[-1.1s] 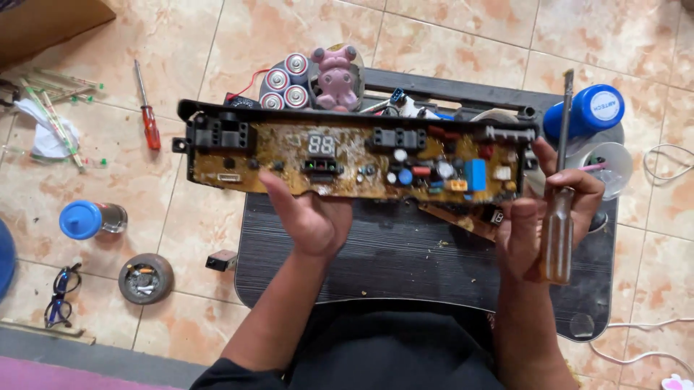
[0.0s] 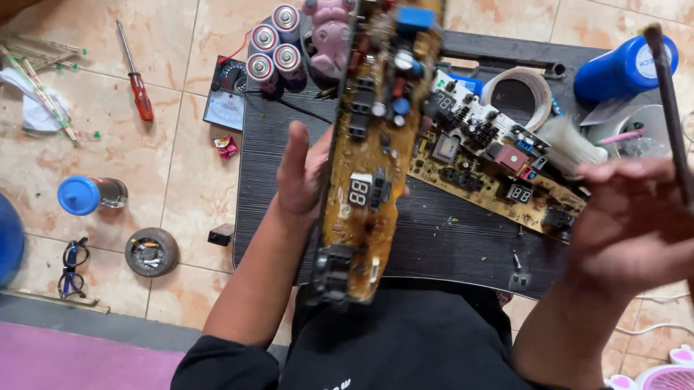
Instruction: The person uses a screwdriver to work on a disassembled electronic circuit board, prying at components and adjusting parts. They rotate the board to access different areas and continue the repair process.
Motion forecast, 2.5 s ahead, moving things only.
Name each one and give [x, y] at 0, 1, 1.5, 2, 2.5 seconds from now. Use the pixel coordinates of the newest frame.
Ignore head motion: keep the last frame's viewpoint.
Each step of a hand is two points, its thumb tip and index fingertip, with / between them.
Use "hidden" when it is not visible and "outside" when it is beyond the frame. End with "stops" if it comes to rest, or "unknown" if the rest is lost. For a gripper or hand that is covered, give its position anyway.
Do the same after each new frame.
long yellow circuit board in black housing: [374, 146] [383, 141] [392, 137] [393, 139] [287, 150]
large screwdriver with amber handle: [682, 179] [545, 221] [547, 234] [531, 242] [508, 239]
left hand: [299, 124]/[396, 105] [328, 154]/[362, 93] [330, 158]/[376, 102] [319, 156]/[370, 105] [232, 184]/[253, 126]
right hand: outside/[654, 169] [517, 218]/[509, 197] [519, 217]/[519, 199] [503, 221]/[506, 210] [480, 218]/[482, 206]

